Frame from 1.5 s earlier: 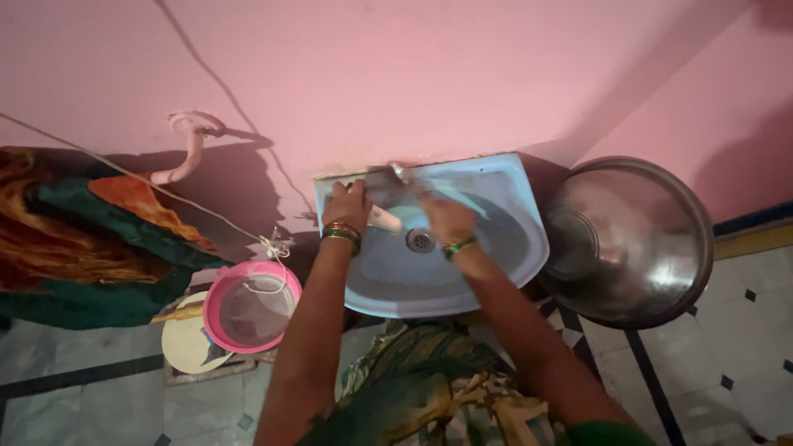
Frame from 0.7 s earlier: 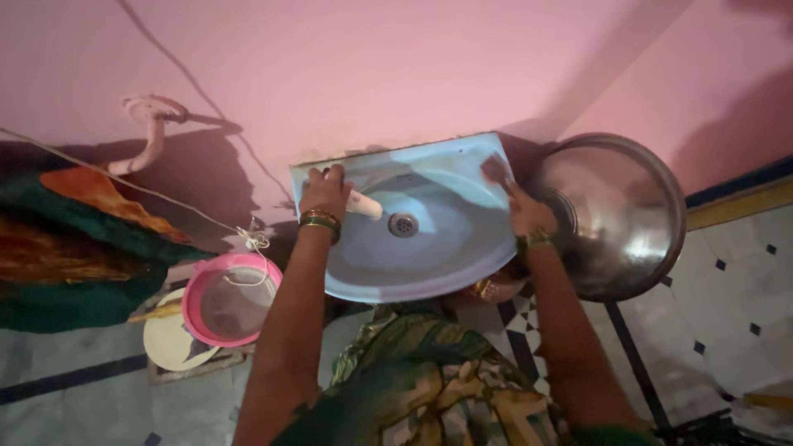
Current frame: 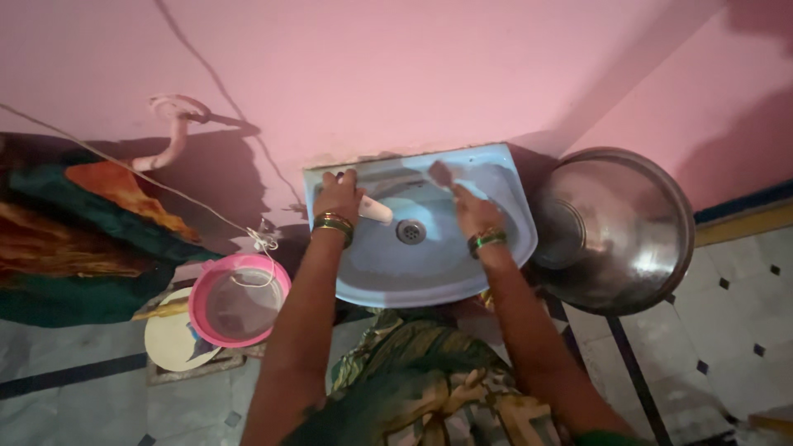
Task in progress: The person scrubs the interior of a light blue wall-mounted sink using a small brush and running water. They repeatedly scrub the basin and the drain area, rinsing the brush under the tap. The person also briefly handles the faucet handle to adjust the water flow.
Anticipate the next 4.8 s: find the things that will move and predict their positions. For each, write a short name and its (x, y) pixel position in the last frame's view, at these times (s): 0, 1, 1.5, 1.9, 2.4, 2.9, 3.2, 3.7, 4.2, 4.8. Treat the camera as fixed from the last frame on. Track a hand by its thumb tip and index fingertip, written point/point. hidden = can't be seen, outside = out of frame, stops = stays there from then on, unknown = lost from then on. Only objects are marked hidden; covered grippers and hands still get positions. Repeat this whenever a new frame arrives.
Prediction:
small scrubbing brush: (451, 185) (493, 281) (440, 294) (358, 294) (354, 274) (365, 255) (377, 269) (467, 238) (468, 225) (389, 192)
right hand: (456, 203)/(451, 188) (517, 292)/(502, 273) (463, 304)/(450, 289) (382, 299)/(367, 288) (377, 276)/(363, 260) (387, 269)/(380, 258) (403, 275)/(392, 268) (462, 236)/(461, 238) (466, 232)/(468, 231) (409, 208)/(402, 193)

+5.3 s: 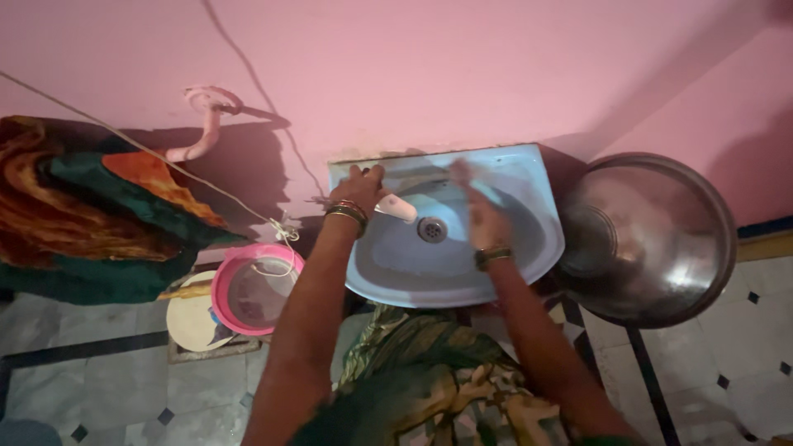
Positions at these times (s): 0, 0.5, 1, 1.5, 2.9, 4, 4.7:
small scrubbing brush: (467, 185) (484, 167) (425, 177) (478, 181) (515, 178) (464, 188) (536, 251)
right hand: (472, 201)/(472, 185) (494, 192)/(489, 172) (439, 205)/(436, 187) (487, 204)/(489, 184) (521, 189)/(524, 178) (470, 209)/(466, 191) (538, 262)/(532, 245)

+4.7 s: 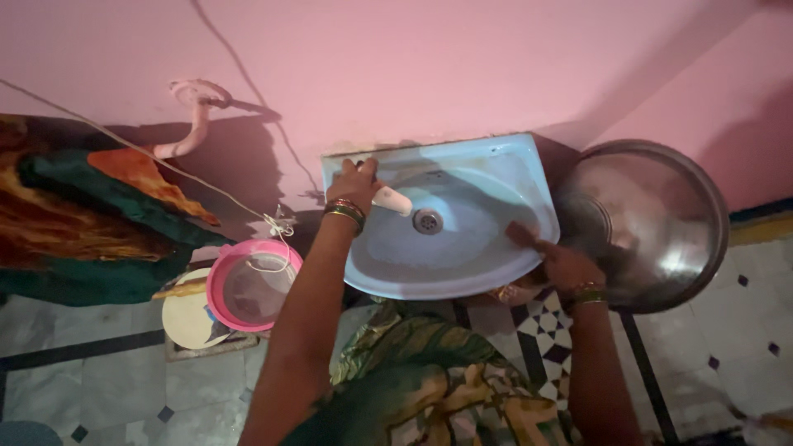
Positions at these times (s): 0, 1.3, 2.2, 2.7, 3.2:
small scrubbing brush: (533, 243) (496, 221) (401, 231) (519, 224) (441, 230)
left hand: (382, 182)/(374, 166) (378, 181)/(369, 166) (378, 182)/(369, 165) (380, 182)/(371, 165) (381, 181)/(354, 166)
right hand: (535, 253)/(528, 236) (500, 224)/(500, 222) (412, 234)/(405, 231) (514, 211)/(514, 205) (428, 229)/(426, 227)

